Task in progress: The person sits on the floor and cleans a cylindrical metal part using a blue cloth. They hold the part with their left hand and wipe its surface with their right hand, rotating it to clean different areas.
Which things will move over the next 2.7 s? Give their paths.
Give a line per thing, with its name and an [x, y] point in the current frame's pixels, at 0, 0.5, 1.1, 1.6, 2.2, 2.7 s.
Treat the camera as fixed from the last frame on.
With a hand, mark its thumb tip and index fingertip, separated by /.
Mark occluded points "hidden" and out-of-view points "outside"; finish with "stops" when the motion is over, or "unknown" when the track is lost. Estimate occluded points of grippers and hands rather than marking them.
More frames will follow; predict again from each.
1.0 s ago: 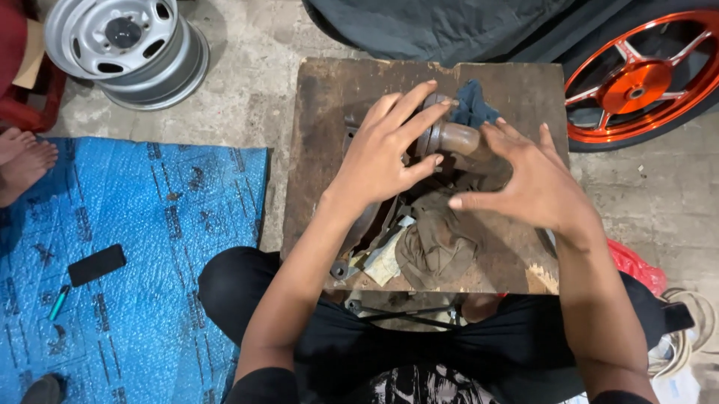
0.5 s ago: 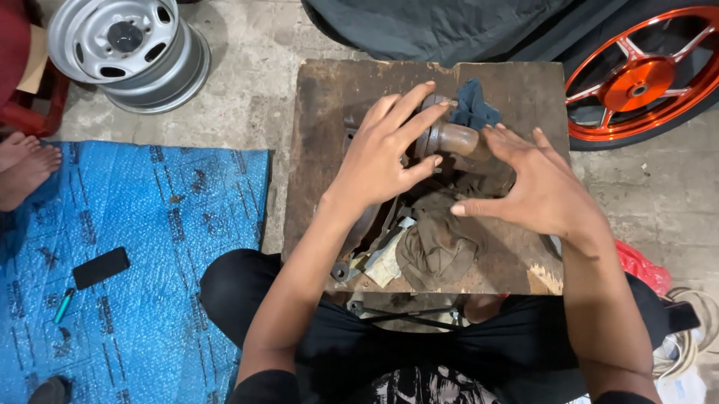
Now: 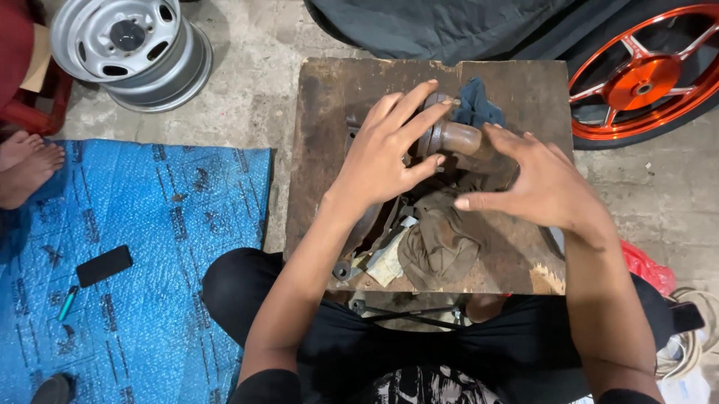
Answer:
right hand: [456, 204]/[488, 124] [450, 199]/[483, 120] [438, 204]/[474, 118] [420, 214]/[457, 123] [408, 211]/[451, 125] [410, 208]/[460, 121]

